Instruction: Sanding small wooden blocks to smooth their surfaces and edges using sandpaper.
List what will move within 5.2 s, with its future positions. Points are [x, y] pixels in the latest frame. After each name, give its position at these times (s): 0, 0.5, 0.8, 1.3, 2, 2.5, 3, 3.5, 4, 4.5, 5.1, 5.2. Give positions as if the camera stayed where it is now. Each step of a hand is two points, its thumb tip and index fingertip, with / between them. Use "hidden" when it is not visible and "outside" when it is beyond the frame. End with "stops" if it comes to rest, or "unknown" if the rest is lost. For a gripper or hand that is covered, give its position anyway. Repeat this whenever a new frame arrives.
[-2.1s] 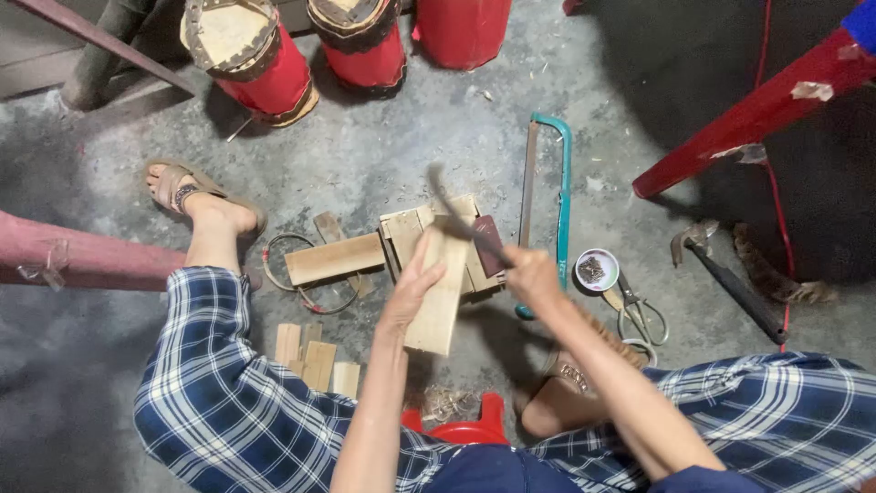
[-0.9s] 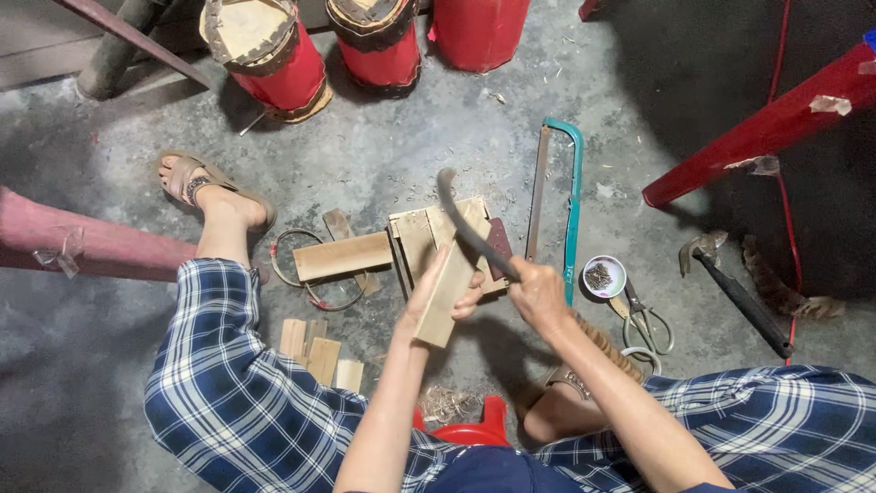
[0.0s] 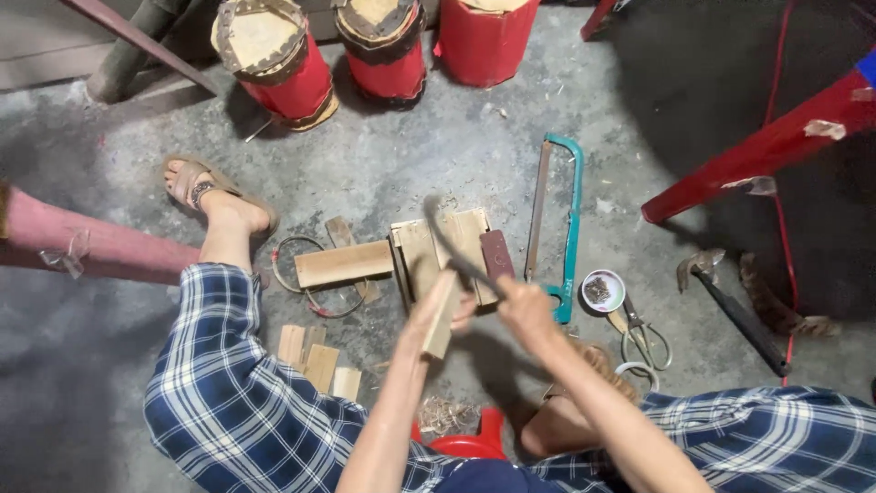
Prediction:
pale rectangular wooden slat: [442, 314] [452, 287] [436, 275] [423, 261] [437, 268] [456, 280] [462, 291] [462, 293] [454, 286] [454, 283] [494, 316] [482, 314]
curved billhook knife with wooden handle: [480, 277] [484, 274] [535, 243] [515, 250] [473, 301] [492, 280] [503, 260] [504, 260] [484, 280] [550, 238] [533, 239] [530, 240]
left hand: [445, 266]/[467, 291] [434, 259]/[470, 294] [421, 256]/[455, 247] [420, 249]/[403, 235] [440, 267]/[422, 244] [460, 273]/[438, 237] [470, 280]/[452, 242] [474, 286]/[454, 241] [460, 279]/[438, 241] [448, 273]/[458, 252] [517, 317]/[520, 279] [506, 311]/[511, 278]
right hand: [506, 302]/[502, 300] [503, 298]/[505, 294] [542, 258]/[535, 257] [520, 272]/[511, 254] [488, 308]/[487, 317] [503, 300]/[497, 301] [522, 284]/[516, 283] [519, 282]/[512, 276] [504, 296]/[497, 293] [554, 249]/[546, 249] [513, 247]/[519, 261] [529, 252]/[523, 253]

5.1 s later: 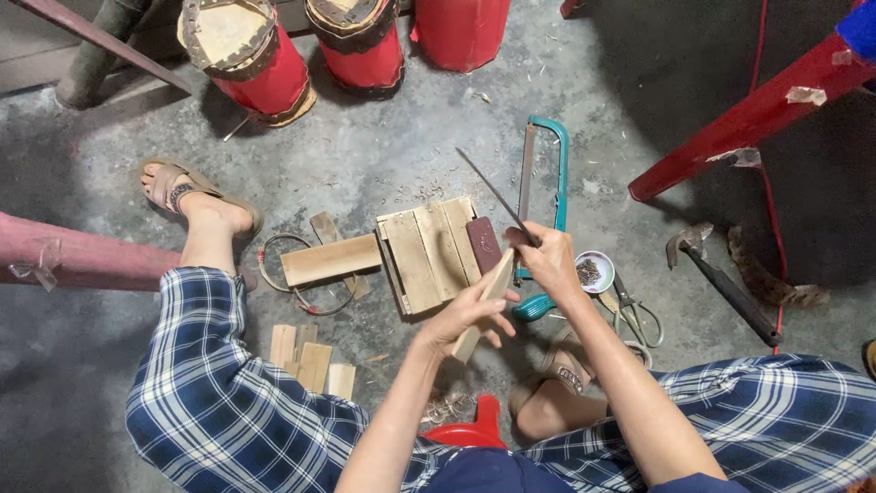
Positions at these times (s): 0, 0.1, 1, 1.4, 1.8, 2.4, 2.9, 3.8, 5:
pale rectangular wooden slat: [485, 304] [472, 302] [449, 279] [454, 281] [455, 281] [466, 290] [465, 294] [468, 301] [473, 310]
curved billhook knife with wooden handle: [520, 225] [518, 225] [476, 271] [476, 270] [477, 269] [487, 260] [488, 257] [501, 247] [509, 236]
left hand: [506, 303]/[509, 265] [495, 298]/[500, 265] [461, 294]/[454, 250] [465, 297]/[460, 257] [465, 288]/[464, 257] [476, 305]/[473, 257] [474, 313]/[471, 276] [485, 307]/[478, 256] [467, 263]/[475, 262]
right hand: [500, 233]/[507, 247] [517, 237]/[511, 239] [498, 280]/[494, 284] [497, 280]/[493, 284] [497, 283]/[490, 281] [505, 274]/[507, 274] [511, 274]/[507, 272] [523, 262]/[521, 263] [495, 255]/[508, 264]

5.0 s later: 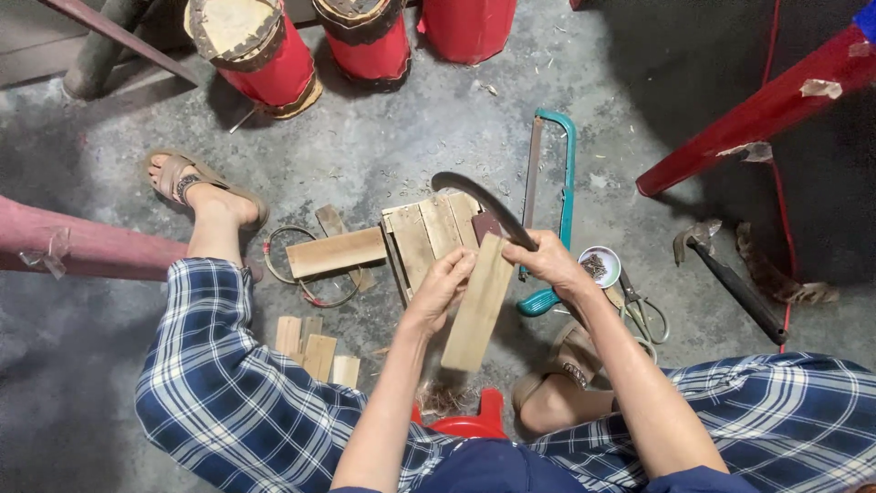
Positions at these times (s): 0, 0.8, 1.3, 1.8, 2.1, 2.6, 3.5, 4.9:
pale rectangular wooden slat: [478, 303] [477, 309] [451, 276] [450, 272] [442, 277] [456, 281] [445, 276] [464, 296]
curved billhook knife with wooden handle: [515, 229] [513, 233] [501, 242] [485, 261] [476, 268] [493, 250] [487, 264] [505, 239]
left hand: [472, 255]/[480, 255] [469, 253]/[484, 252] [462, 264]/[440, 216] [457, 260]/[433, 217] [464, 271]/[442, 222] [464, 271]/[439, 225] [453, 266]/[432, 225] [482, 296]/[469, 237]
right hand: [500, 248]/[513, 257] [495, 251]/[508, 261] [510, 262]/[503, 264] [502, 284]/[497, 280] [493, 285]/[489, 287] [505, 269]/[501, 267] [498, 270]/[487, 275] [492, 243]/[495, 243]

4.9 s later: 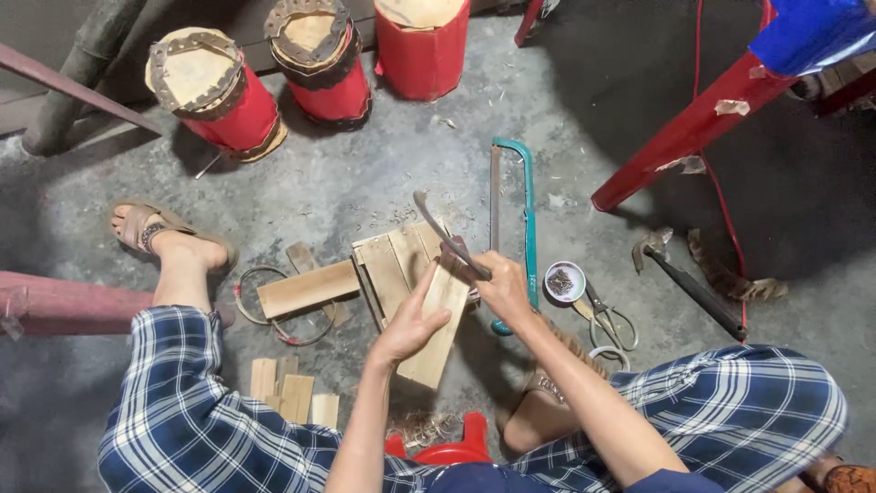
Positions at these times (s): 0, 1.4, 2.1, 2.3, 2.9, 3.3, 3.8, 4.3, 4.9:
pale rectangular wooden slat: [435, 322] [428, 305] [424, 312] [424, 313] [420, 312] [419, 314] [424, 313] stops
curved billhook knife with wooden handle: [471, 263] [460, 280] [448, 281] [447, 285] [449, 292] [449, 289] [454, 276] [445, 287] [473, 264]
left hand: [452, 320]/[436, 264] [444, 292]/[410, 252] [434, 296]/[416, 261] [432, 300]/[419, 263] [427, 301]/[419, 261] [429, 302]/[416, 260] [436, 301]/[421, 255] [430, 305]/[414, 259] [422, 286]/[437, 263]
right hand: [458, 268]/[462, 268] [470, 287]/[468, 281] [454, 300]/[461, 243] [450, 305]/[452, 242] [452, 309]/[452, 250] [442, 304]/[447, 239] [454, 293]/[454, 243] [443, 305]/[450, 241] [473, 276]/[473, 233]

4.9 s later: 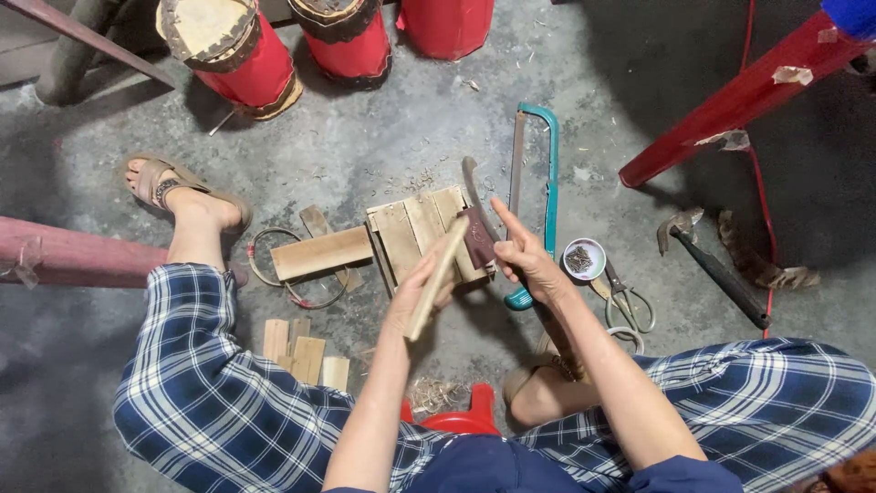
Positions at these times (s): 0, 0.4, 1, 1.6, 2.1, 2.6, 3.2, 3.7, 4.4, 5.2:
curved billhook knife with wooden handle: [493, 236] [468, 254] [463, 263] [483, 234] [474, 255] [487, 255] [466, 267] [497, 239] [452, 274] [469, 259]
left hand: [438, 255]/[454, 233] [449, 247]/[469, 267] [450, 239]/[460, 266] [461, 252]/[479, 257] [434, 236]/[464, 259] [453, 252]/[473, 273] [449, 252]/[467, 271] [437, 243]/[443, 230] [424, 243]/[453, 251] [430, 247]/[455, 256]
right hand: [492, 247]/[494, 202] [467, 271]/[475, 214] [459, 282]/[475, 215] [485, 250]/[484, 221] [475, 271]/[475, 262] [496, 271]/[493, 265] [478, 279]/[475, 278] [507, 252]/[498, 251] [466, 285]/[461, 280] [487, 273]/[485, 271]

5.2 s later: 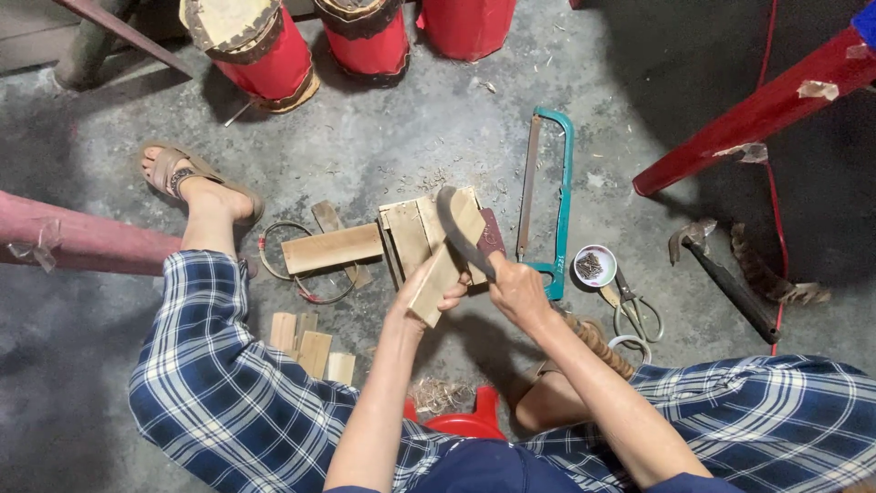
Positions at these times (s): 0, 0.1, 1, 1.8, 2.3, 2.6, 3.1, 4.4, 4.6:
pale rectangular wooden slat: [446, 267] [446, 265] [453, 276] [454, 272] [453, 282] [450, 277] [458, 282] [456, 292] [447, 290]
curved billhook knife with wooden handle: [480, 262] [470, 271] [474, 258] [474, 262] [480, 256] [474, 260] [503, 237] [498, 247] [490, 251]
left hand: [442, 247]/[467, 258] [437, 251]/[459, 260] [452, 255]/[463, 265] [454, 260]/[466, 268] [451, 250]/[476, 261] [450, 251]/[456, 251] [466, 266]/[477, 246] [460, 268]/[476, 279] [451, 261]/[467, 267]
right hand: [497, 276]/[495, 274] [489, 284]/[487, 283] [488, 274]/[486, 270] [489, 278]/[484, 273] [498, 273]/[492, 270] [486, 275]/[485, 270] [513, 252]/[513, 248] [512, 256]/[511, 256] [500, 260]/[502, 264]

